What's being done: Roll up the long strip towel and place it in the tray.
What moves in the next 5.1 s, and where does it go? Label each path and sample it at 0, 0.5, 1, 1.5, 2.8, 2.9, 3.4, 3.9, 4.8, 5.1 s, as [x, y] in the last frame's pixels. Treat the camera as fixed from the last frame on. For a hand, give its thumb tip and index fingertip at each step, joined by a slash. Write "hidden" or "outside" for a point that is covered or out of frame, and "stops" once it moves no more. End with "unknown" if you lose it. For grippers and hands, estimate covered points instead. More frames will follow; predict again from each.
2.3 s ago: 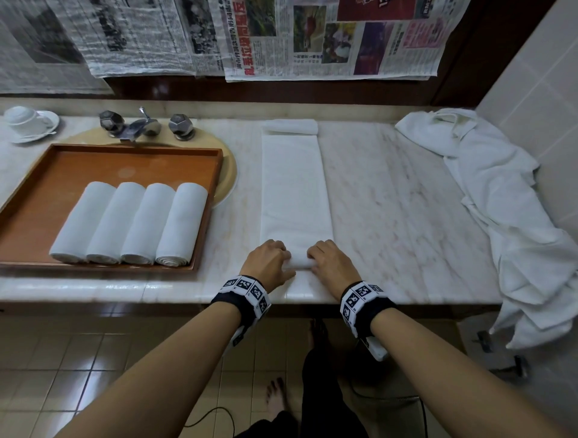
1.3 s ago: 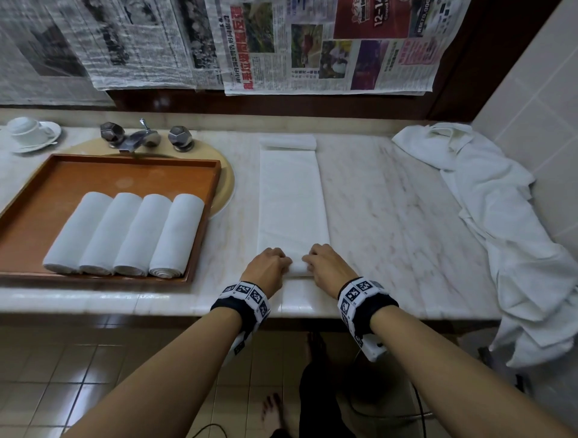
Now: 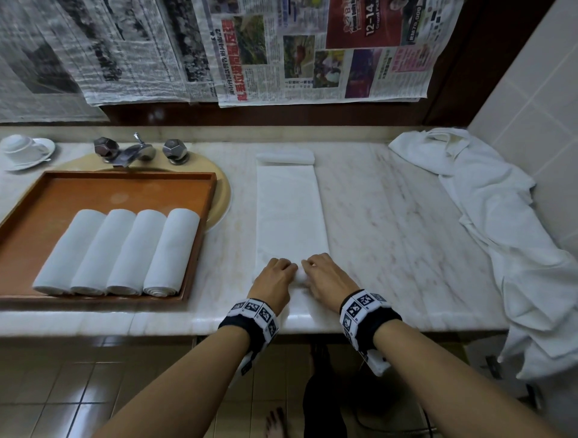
white hand towel: [291, 219] [293, 221] [293, 220] [294, 223] [294, 229] stops
left hand: [279, 282]/[293, 272] [286, 277]/[294, 275] [294, 274]/[298, 265] [288, 268]/[297, 262] [278, 287]/[292, 273] [281, 268]/[292, 262] [283, 285]/[294, 271] [289, 280]/[296, 268] [289, 271]/[293, 268] [286, 285]/[296, 266]
right hand: [310, 278]/[303, 267] [318, 272]/[308, 265] [316, 276]/[303, 263] [314, 286]/[305, 271] [319, 280]/[305, 260] [317, 291]/[306, 261] [315, 272]/[304, 258] [310, 266]/[300, 258] [315, 276]/[304, 264] [314, 269]/[301, 258]

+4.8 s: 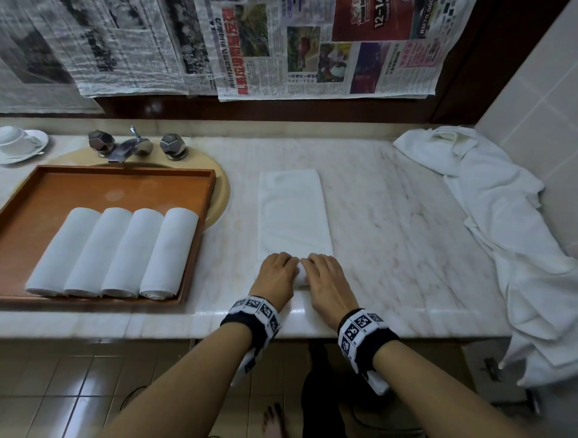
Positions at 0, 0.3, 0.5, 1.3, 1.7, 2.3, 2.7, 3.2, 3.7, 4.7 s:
white hand towel: [294, 230] [294, 234] [293, 231] [296, 227] [295, 229] [298, 237] [296, 236] [298, 242] [299, 234] [285, 211]
left hand: [289, 274]/[293, 270] [286, 288]/[296, 269] [283, 283]/[294, 264] [285, 259]/[297, 243] [279, 264]/[293, 246] [287, 263]/[296, 255] [289, 267]/[294, 251] [288, 251]/[294, 241] [290, 253]/[292, 220] [275, 224]/[273, 205]
right hand: [316, 279]/[306, 267] [315, 271]/[302, 260] [314, 276]/[309, 260] [324, 270]/[308, 248] [313, 260]/[308, 245] [314, 263]/[306, 249] [315, 262]/[303, 246] [319, 283]/[310, 251] [306, 255]/[304, 222] [278, 226]/[287, 208]

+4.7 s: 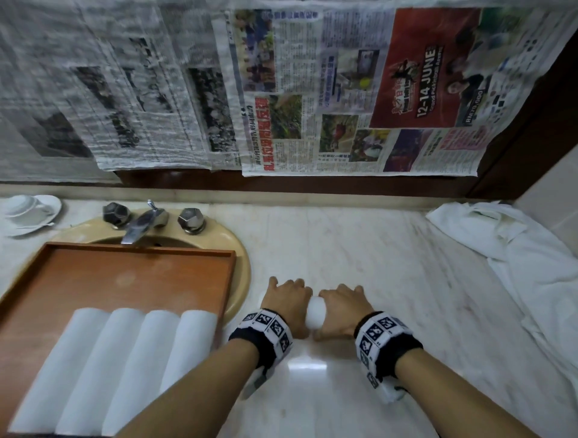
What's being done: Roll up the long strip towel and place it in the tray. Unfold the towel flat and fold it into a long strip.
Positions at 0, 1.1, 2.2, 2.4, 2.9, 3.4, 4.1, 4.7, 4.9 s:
white hand towel: [315, 312] [84, 277] [38, 354] [41, 354] [50, 351] [33, 344] hidden hidden hidden
white hand towel: [558, 334] [558, 334] [558, 334] [558, 334] [558, 334] [558, 334] [558, 334] outside outside
left hand: [304, 328]/[301, 301] [103, 280]/[85, 283] [44, 331]/[37, 344] [42, 328]/[38, 350] [45, 327]/[44, 342] [49, 313]/[45, 307] [557, 364]/[555, 357] outside outside
right hand: [309, 335]/[317, 306] [181, 329]/[218, 305] [169, 339]/[216, 312] [174, 337]/[216, 311] [175, 336]/[218, 311] [180, 310]/[217, 288] outside outside outside

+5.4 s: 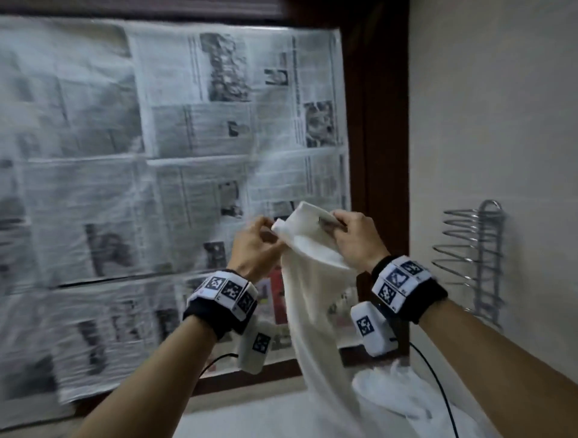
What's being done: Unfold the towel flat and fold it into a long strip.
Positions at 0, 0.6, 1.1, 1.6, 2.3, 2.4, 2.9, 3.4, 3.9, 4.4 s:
white hand towel: [314, 312] [242, 315] [239, 320] [240, 332] [257, 373] [272, 425] outside outside outside outside
left hand: [285, 243]/[283, 233] [203, 200]/[207, 200] [141, 185]/[144, 191] [123, 176]/[119, 188] [164, 233]/[162, 246] [187, 295]/[184, 307] outside outside outside outside
right hand: [323, 224]/[320, 231] [252, 215]/[262, 216] [308, 194]/[316, 195] [327, 161]/[334, 173] [328, 222]/[328, 232] [324, 277]/[328, 286] outside/[328, 432] outside outside outside

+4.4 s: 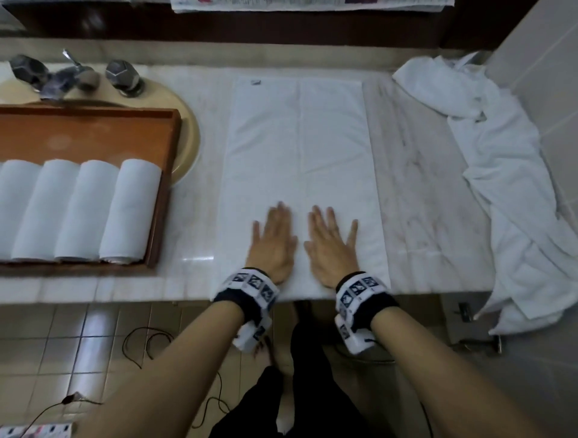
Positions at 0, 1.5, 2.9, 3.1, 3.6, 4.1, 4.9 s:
white hand towel: [301, 191] [303, 199] [303, 159] [302, 161] [299, 161] [302, 187] [302, 191]
left hand: [288, 235]/[279, 209] [260, 166]/[236, 153] [309, 91]/[308, 84] [290, 95]/[289, 84] [266, 97]/[262, 80] [267, 143]/[260, 128] [282, 212]/[276, 188]
right hand: [312, 240]/[317, 213] [357, 171]/[369, 152] [311, 104]/[313, 87] [322, 105]/[320, 87] [325, 99]/[332, 82] [336, 151]/[345, 130] [317, 216]/[326, 191]

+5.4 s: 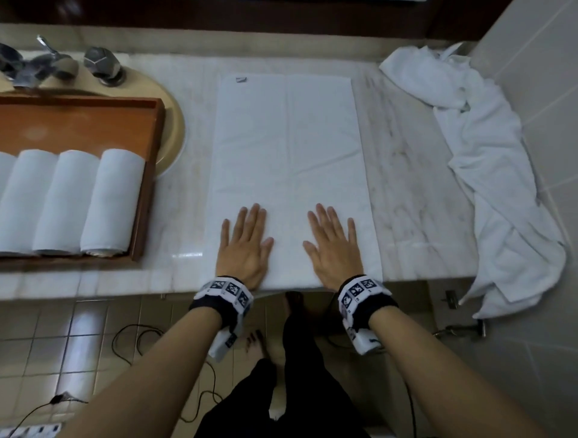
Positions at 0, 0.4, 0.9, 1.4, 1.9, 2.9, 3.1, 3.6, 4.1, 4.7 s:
white hand towel: [290, 185] [291, 188] [290, 187] [290, 174] [290, 190] [293, 159] [276, 158] [253, 164] [256, 162] [254, 156]
left hand: [266, 238]/[258, 210] [278, 207]/[270, 186] [283, 142]/[277, 128] [251, 117]/[236, 99] [251, 119]/[235, 98] [308, 108]/[303, 115] [285, 88]/[282, 100] [218, 119]/[217, 134] [217, 115]/[218, 126] [214, 121]/[215, 132]
right hand: [310, 241]/[314, 213] [300, 216]/[303, 188] [293, 151]/[292, 131] [327, 108]/[331, 89] [347, 79]/[346, 79] [302, 32]/[299, 39] [284, 24]/[283, 32] [229, 61]/[229, 66] [240, 73]/[236, 74] [233, 82]/[222, 68]

